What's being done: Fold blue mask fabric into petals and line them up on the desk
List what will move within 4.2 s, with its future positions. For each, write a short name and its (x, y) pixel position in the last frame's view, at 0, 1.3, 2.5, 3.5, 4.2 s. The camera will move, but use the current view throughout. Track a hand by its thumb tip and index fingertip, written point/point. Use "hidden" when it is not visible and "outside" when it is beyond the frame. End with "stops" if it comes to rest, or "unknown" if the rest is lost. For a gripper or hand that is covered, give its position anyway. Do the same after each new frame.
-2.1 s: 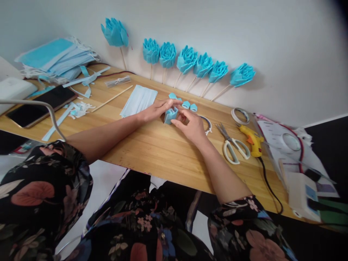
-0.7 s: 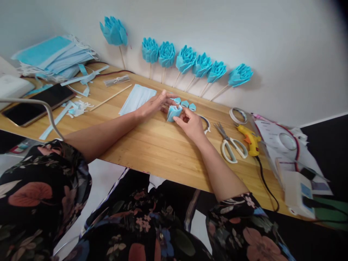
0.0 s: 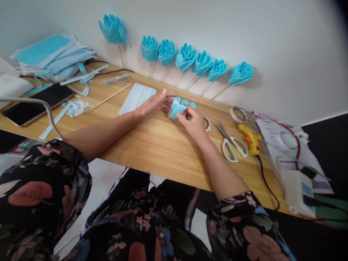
folded blue and white mask fabric: (176, 109) (174, 112) (184, 108) (176, 114) (171, 112)
left hand: (167, 87)/(179, 98) (177, 115)/(177, 111) (176, 114)/(182, 100) (176, 113)/(180, 104) (172, 95)/(177, 99)
right hand: (177, 114)/(181, 118) (172, 118)/(172, 108) (183, 111)/(184, 113) (176, 116)/(176, 115) (177, 116)/(177, 104)

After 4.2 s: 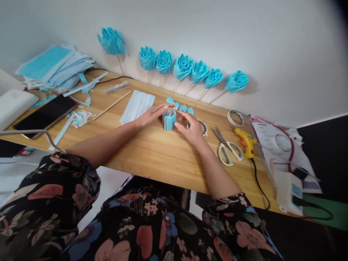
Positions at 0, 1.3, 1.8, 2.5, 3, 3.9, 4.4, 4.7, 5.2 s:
folded blue and white mask fabric: (169, 120) (168, 116) (169, 116) (171, 115) (168, 118) (175, 114) (174, 116) stops
left hand: (170, 106)/(175, 107) (172, 113)/(168, 115) (172, 112)/(167, 114) (174, 110)/(170, 112) (173, 115)/(170, 116) (175, 119)/(172, 111) (171, 120)/(167, 116) (174, 119)/(170, 114) (171, 116)/(168, 112)
right hand: (175, 123)/(175, 112) (177, 120)/(178, 106) (169, 126)/(178, 105) (179, 118)/(175, 118) (174, 121)/(169, 119) (178, 120)/(177, 121) (177, 122)/(177, 120) (177, 122)/(175, 116) (178, 120)/(177, 125)

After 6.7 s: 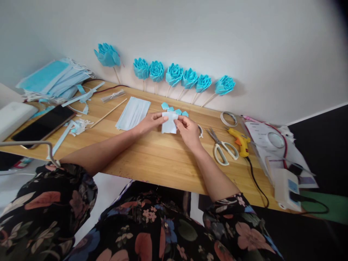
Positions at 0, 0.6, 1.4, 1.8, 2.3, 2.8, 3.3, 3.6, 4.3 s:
left hand: (170, 116)/(172, 120) (171, 123)/(169, 123) (168, 125)/(167, 122) (168, 123)/(166, 121) (167, 119)/(163, 119) (171, 126)/(168, 120) (172, 124)/(168, 119) (169, 121)/(165, 121) (166, 122)/(167, 120)
right hand: (175, 120)/(173, 120) (175, 120)/(175, 120) (171, 125)/(171, 122) (171, 125)/(170, 124) (172, 124)/(175, 126) (169, 125)/(173, 129) (171, 125)/(176, 129) (173, 124)/(176, 126) (169, 127)/(172, 126)

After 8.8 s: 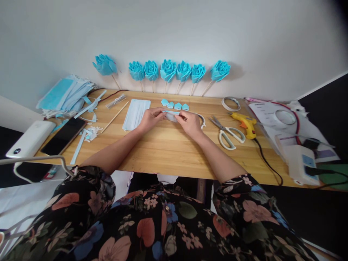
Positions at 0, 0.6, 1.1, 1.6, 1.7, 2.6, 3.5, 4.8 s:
left hand: (169, 113)/(168, 114) (165, 114)/(164, 117) (165, 114)/(161, 117) (167, 117)/(165, 116) (167, 117)/(165, 117) (168, 118)/(163, 118) stops

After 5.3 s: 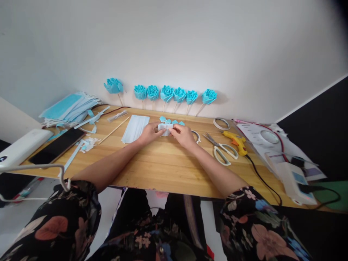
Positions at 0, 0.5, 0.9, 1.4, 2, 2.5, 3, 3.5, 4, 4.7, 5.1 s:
left hand: (165, 129)/(164, 129) (167, 132)/(162, 136) (167, 132)/(164, 132) stops
right hand: (170, 130)/(173, 135) (172, 133)/(175, 139) stops

